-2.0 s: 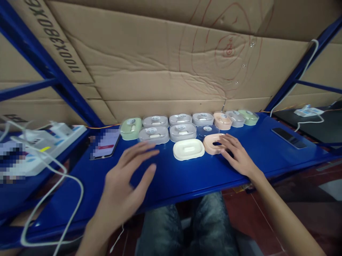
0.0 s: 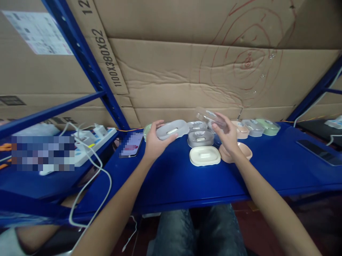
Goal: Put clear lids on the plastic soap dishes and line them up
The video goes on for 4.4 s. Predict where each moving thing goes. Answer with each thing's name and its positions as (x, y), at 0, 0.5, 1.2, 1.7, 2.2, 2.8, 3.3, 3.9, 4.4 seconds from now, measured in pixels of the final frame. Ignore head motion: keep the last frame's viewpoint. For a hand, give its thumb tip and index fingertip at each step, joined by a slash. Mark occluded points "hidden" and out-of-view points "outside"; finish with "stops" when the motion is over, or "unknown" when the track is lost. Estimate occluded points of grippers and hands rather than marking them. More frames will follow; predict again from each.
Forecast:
gray slotted soap dish: (172, 130) (170, 130) (173, 132) (175, 134) (193, 142) (192, 138) (206, 122) (211, 121) (212, 120)
clear lid with sticker: (210, 117) (234, 128) (228, 136) (225, 136) hidden hidden (220, 137) stops
cream soap dish tray: hidden hidden hidden hidden hidden hidden (178, 136) (175, 156) (176, 158)
left hand: (177, 135)/(165, 122) (174, 131)/(164, 126) (178, 135)/(170, 130) (180, 136)/(171, 128) (199, 156)/(188, 132) (194, 148)/(183, 128) (181, 146)/(171, 134) (172, 167)/(171, 155) (179, 169)/(177, 154)
right hand: (212, 124)/(214, 114) (228, 135)/(228, 124) (229, 138)/(225, 134) (225, 133)/(225, 130) (199, 151)/(197, 135) (200, 138)/(201, 137) (218, 123)/(218, 126) (223, 121)/(222, 124) (223, 121)/(223, 124)

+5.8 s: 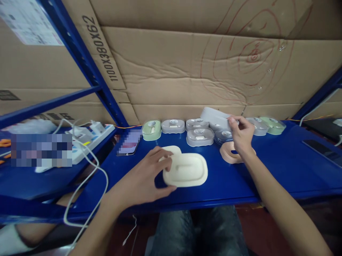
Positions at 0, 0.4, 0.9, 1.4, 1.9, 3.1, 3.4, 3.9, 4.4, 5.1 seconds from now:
gray slotted soap dish: (216, 117) (214, 118) (216, 119) (216, 119) (233, 144) (206, 154) (205, 153) (204, 153) (203, 154) (203, 142)
cream soap dish tray: (185, 170) (169, 177) (174, 156) (173, 156) (174, 156) (169, 157) stops
gray slotted soap dish: (200, 138) (200, 138) (200, 138) (200, 138) (200, 138) (200, 138) (200, 138) (200, 138) (198, 136) (213, 115)
clear lid with sticker: (200, 133) (200, 133) (200, 133) (200, 133) (200, 133) (200, 133) (200, 133) (200, 133) (199, 133) (215, 113)
left hand: (175, 186)/(169, 174) (170, 190)/(169, 162) (180, 162)/(176, 145) (176, 162)/(178, 146) (178, 162)/(179, 144) (197, 162)/(200, 151) (197, 163)/(200, 153) (199, 164)/(200, 152) (198, 164)/(197, 153) (195, 149)/(196, 143)
right hand: (229, 118)/(227, 121) (224, 119)/(224, 121) (226, 119)/(226, 121) (226, 119)/(226, 121) (243, 148)/(238, 141) (237, 164)/(233, 155) (233, 164)/(230, 155) (206, 140)/(209, 131) (186, 139)/(199, 125) (205, 115)/(220, 104)

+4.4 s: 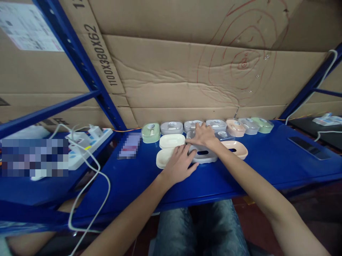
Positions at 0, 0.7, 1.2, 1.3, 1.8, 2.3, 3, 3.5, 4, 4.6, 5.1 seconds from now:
gray slotted soap dish: (203, 153) (202, 142) (203, 137) stops
peach slotted soap dish: (233, 150) (233, 150) (233, 150) (233, 150) (218, 152) (203, 153) stops
gray slotted soap dish: (197, 137) (210, 117) (218, 114) (223, 111) (231, 110) (229, 111) (226, 113) (224, 113) (213, 120) (197, 132) (193, 130)
clear lid with sticker: (197, 134) (212, 115) (220, 112) (225, 110) (233, 109) (231, 110) (228, 112) (227, 112) (215, 117) (199, 127) (221, 133)
left hand: (198, 163)/(196, 153) (194, 150)/(194, 144) (205, 150)/(204, 138) (218, 158)/(218, 143) (213, 171)/(215, 158) (198, 166)/(198, 157) (201, 164)/(200, 151) (206, 161)/(202, 154) (207, 152)/(203, 141) (188, 123)/(195, 124) (181, 123)/(187, 122)
right hand: (185, 140)/(197, 127) (203, 117)/(215, 107) (210, 114)/(223, 104) (215, 112)/(229, 103) (224, 110)/(238, 101) (221, 112)/(235, 103) (218, 113)/(230, 104) (216, 114)/(229, 105) (205, 121)/(215, 110) (189, 133)/(195, 120) (213, 135)/(223, 125)

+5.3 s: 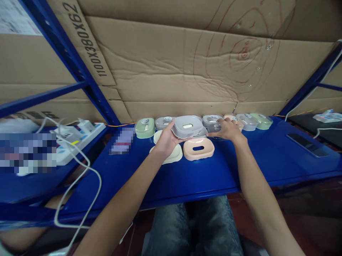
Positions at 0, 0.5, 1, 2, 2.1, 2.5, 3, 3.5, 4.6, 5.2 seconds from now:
gray slotted soap dish: (188, 127) (188, 127) (191, 128) (209, 116) (216, 124) (232, 147) (228, 147) stops
cream soap dish tray: hidden hidden hidden (183, 125) (179, 123) (177, 125) (177, 125) (172, 121) (134, 155) (139, 152)
left hand: (176, 119)/(182, 116) (176, 119)/(183, 119) (178, 120)/(186, 118) (167, 120)/(177, 117) (162, 117)/(174, 116) (170, 120)/(171, 119) (168, 119)/(170, 117) (162, 115)/(165, 116) (133, 158)/(122, 151) (148, 158)/(141, 150)
right hand: (206, 134)/(218, 122) (205, 135)/(218, 122) (195, 130)/(196, 112) (202, 126)/(209, 105) (209, 133)/(215, 112) (229, 157)/(228, 137) (222, 157)/(222, 145) stops

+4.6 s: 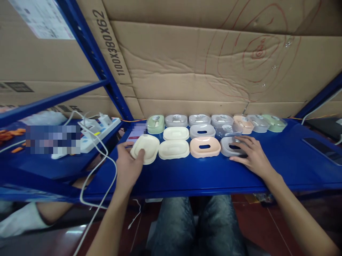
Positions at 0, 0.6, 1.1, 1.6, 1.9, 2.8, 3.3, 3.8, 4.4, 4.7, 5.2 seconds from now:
cream soap dish tray: (145, 149) (151, 146) (152, 143) (152, 143) (147, 143) stops
green soap dish: (156, 125) (156, 125) (156, 125) (156, 125) (156, 125) (156, 121) (156, 120) (171, 119) (190, 135) (192, 130) (175, 120)
clear lid with sticker: (156, 120) (156, 120) (156, 120) (156, 120) (156, 120) (157, 118) (156, 117) (168, 117) (189, 132) (191, 125) (238, 109)
left hand: (145, 151)/(135, 145) (158, 152)/(151, 145) (168, 151)/(157, 138) (170, 155)/(164, 140) (171, 155)/(165, 141) (166, 123)/(157, 116) (164, 124)/(155, 116) (175, 127)/(167, 106) (192, 151)/(197, 123) (194, 143)/(185, 115) (179, 123)/(171, 118)
right hand: (230, 157)/(231, 145) (229, 157)/(231, 146) (229, 157)/(230, 147) (229, 157)/(230, 147) (229, 158)/(230, 146) (229, 158)/(230, 147) (230, 157)/(231, 146) (231, 148)/(230, 138) (191, 145)/(194, 119) (193, 132)/(200, 116) (231, 115)/(240, 103)

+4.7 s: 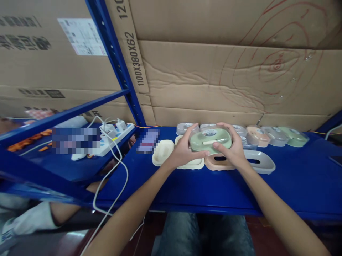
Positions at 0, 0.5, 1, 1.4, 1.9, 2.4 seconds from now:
green soap dish: (211, 142) (191, 129) (192, 130) (193, 131) (206, 136) (206, 136)
clear lid with sticker: (210, 136) (256, 121) (247, 136) (243, 135) (246, 137) (246, 137)
left hand: (210, 154)/(200, 124) (194, 133)/(185, 127) (194, 133)/(186, 128) (196, 136)/(188, 128) (196, 137)/(196, 122) (189, 127)/(201, 128)
right hand: (210, 143)/(216, 126) (247, 126)/(256, 114) (246, 143)/(245, 133) (242, 141)/(242, 130) (205, 150)/(206, 125) (205, 147)/(210, 126)

